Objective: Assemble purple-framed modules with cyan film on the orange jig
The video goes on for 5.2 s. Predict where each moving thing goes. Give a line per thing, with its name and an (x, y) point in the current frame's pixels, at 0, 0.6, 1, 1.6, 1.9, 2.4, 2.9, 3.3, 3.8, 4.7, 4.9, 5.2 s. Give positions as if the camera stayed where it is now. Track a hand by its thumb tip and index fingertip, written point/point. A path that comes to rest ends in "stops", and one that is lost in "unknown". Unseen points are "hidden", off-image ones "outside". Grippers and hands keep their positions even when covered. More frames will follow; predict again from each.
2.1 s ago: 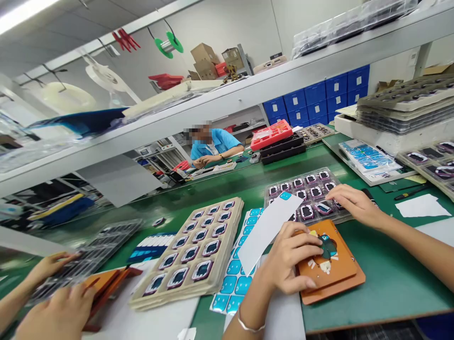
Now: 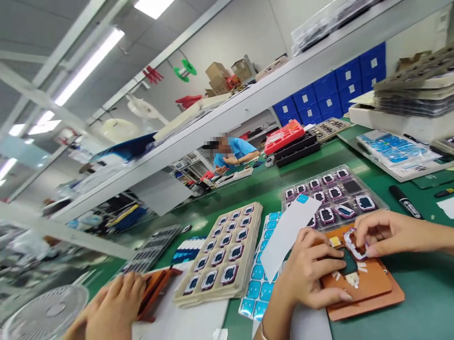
white backing strip: (287, 233) (287, 233) (287, 233) (287, 233) (287, 233) (287, 233) (287, 233) (287, 233) (287, 233) (291, 220) (297, 219) (304, 218)
purple module frame: (356, 243) (349, 242) (348, 238) (343, 234) (346, 241) (337, 255) (337, 255) (338, 253) (347, 248) hidden hidden hidden
cyan film-covered lens: (348, 262) (348, 262) (348, 262) (348, 262) (348, 262) (348, 262) (339, 253) (339, 251) (349, 246) hidden hidden hidden
cyan film-covered lens: (302, 198) (302, 198) (302, 198) (302, 198) (302, 198) (302, 198) (302, 198) (302, 198) (302, 198) (304, 191) (327, 190) (337, 192)
left hand: (359, 310)/(351, 267) (362, 311)/(352, 271) (360, 300)/(349, 269) (351, 283)/(343, 275) (350, 280)/(333, 272) (355, 280)/(329, 246) (350, 272)/(332, 246) (357, 274)/(337, 242) (365, 274)/(346, 227) (302, 219)/(291, 203) (312, 222)/(310, 204) (312, 221)/(312, 207)
right hand: (365, 258)/(357, 250) (355, 242)/(347, 232) (357, 248)/(351, 236) (357, 241)/(350, 232) (359, 246)/(348, 238) (355, 262)/(344, 252) (353, 263)/(343, 253) (353, 257)/(343, 240) (358, 265)/(340, 223) (356, 186)/(352, 183) (349, 196)/(342, 181) (344, 205)/(331, 192)

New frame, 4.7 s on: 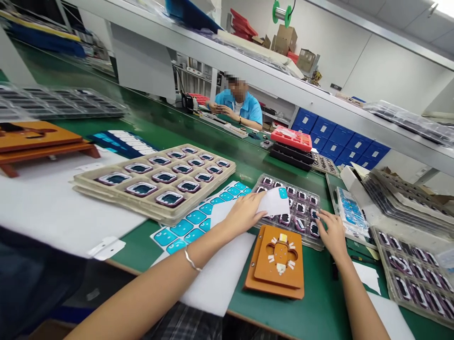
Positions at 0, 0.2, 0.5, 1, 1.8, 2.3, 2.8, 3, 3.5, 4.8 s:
white backing strip: (257, 205) (265, 207) (275, 210) (273, 214) (265, 208) (69, 307) outside outside hidden hidden
cyan film-covered lens: (283, 193) (301, 205) (308, 212) (308, 222) (308, 226) (306, 234) (305, 235) (304, 235) (304, 237) (298, 245)
left hand: (266, 210)/(267, 193) (274, 218)/(283, 205) (277, 217)/(285, 208) (277, 217)/(284, 211) (272, 212)/(278, 207) outside/(42, 310) outside outside (88, 336)/(38, 305) (280, 230)/(293, 219)
right hand: (319, 219)/(316, 215) (313, 221)/(317, 208) (307, 224)/(309, 208) (309, 228)/(311, 216) (316, 230)/(316, 226) (310, 240)/(314, 227) (308, 240)/(312, 229) (308, 240)/(312, 229) (310, 240)/(312, 231) (300, 248)/(300, 249)

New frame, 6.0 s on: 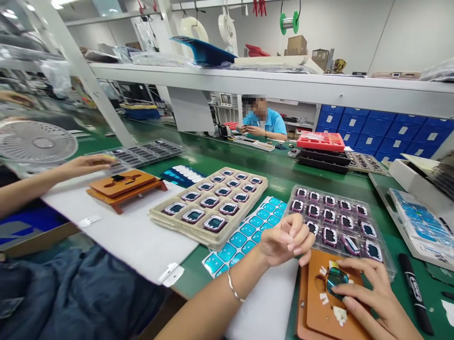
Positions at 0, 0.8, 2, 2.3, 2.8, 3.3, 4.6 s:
purple module frame: hidden hidden hidden (365, 226) (354, 269) (353, 270) (337, 287)
left hand: (293, 242)/(288, 240) (293, 257)/(286, 246) (332, 269)/(337, 272) (333, 274)/(337, 279) (331, 281)/(328, 283) (330, 284)/(327, 287) (343, 312)/(335, 275)
right hand: (347, 298)/(336, 289) (346, 318)/(332, 303) (349, 232)/(348, 229) (362, 230)/(366, 227) (358, 282)/(348, 270) (364, 285)/(356, 270) (343, 307)/(342, 289)

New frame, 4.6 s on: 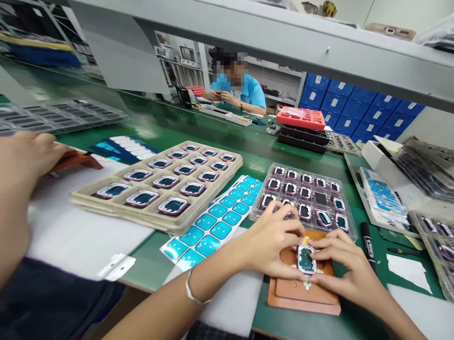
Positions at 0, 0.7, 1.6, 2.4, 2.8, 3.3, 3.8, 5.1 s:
purple module frame: (306, 259) (329, 243) (323, 201) stops
purple module frame: (334, 188) (334, 188) (334, 188) (334, 188) (334, 188) (337, 190) (352, 199) (331, 243)
cyan film-covered lens: (306, 259) (328, 241) (323, 199) stops
cyan film-covered lens: hidden hidden hidden hidden hidden hidden (255, 186) (308, 262)
left hand: (311, 281)/(306, 249) (311, 245)/(312, 222) (252, 202)/(245, 195) (252, 203)/(244, 196) (252, 203)/(244, 195) (251, 203)/(248, 195) (261, 188)/(267, 185) (291, 251)/(310, 271)
right hand: (311, 276)/(312, 260) (328, 254)/(333, 226) (330, 212)/(324, 204) (327, 196)/(321, 198) (342, 199)/(337, 194) (340, 202)/(336, 195) (348, 200)/(349, 195) (330, 257)/(325, 247)

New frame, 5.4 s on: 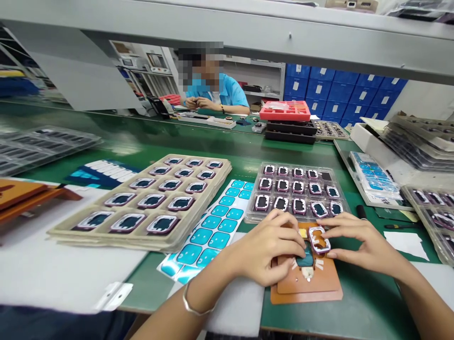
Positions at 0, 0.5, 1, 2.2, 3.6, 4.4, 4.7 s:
purple module frame: (319, 240) (304, 251) (312, 256) (311, 245) (310, 240) (307, 244) (309, 253)
cyan film-covered lens: (306, 256) (305, 252) (307, 256) (310, 244) (311, 243) (354, 247) (339, 232)
left hand: (293, 259)/(308, 265) (309, 275)/(302, 237) (315, 284)/(320, 240) (315, 269)/(313, 233) (314, 258)/(316, 250) (303, 262)/(306, 250) (302, 280)/(309, 264)
right hand: (326, 255)/(318, 241) (313, 268)/(307, 251) (312, 270)/(313, 246) (323, 253)/(310, 235) (322, 251)/(317, 249) (361, 262)/(355, 262) (345, 238)/(343, 240)

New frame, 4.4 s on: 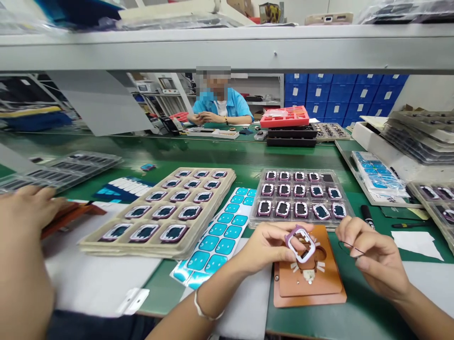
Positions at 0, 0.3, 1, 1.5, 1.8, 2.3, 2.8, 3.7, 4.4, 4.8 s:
purple module frame: (301, 246) (300, 254) outside outside outside hidden hidden (294, 225) (289, 225) (302, 250)
cyan film-covered lens: (350, 247) (337, 233) (254, 319) hidden hidden hidden hidden hidden hidden hidden
cyan film-covered lens: hidden hidden hidden hidden hidden hidden hidden (309, 240) (304, 255) hidden
left hand: (299, 263)/(304, 252) (298, 281)/(305, 265) outside outside outside (243, 219)/(225, 228) (251, 214)/(244, 209) (296, 236)/(288, 240) (301, 247)/(305, 233) (319, 275)/(314, 249)
right hand: (357, 262)/(352, 262) (342, 238)/(341, 241) (326, 233)/(321, 228) (325, 243)/(324, 236) (326, 243)/(323, 240) (325, 244)/(322, 247) (325, 246)/(320, 247) (327, 246)/(324, 236) (323, 257)/(308, 263) (322, 254)/(308, 246)

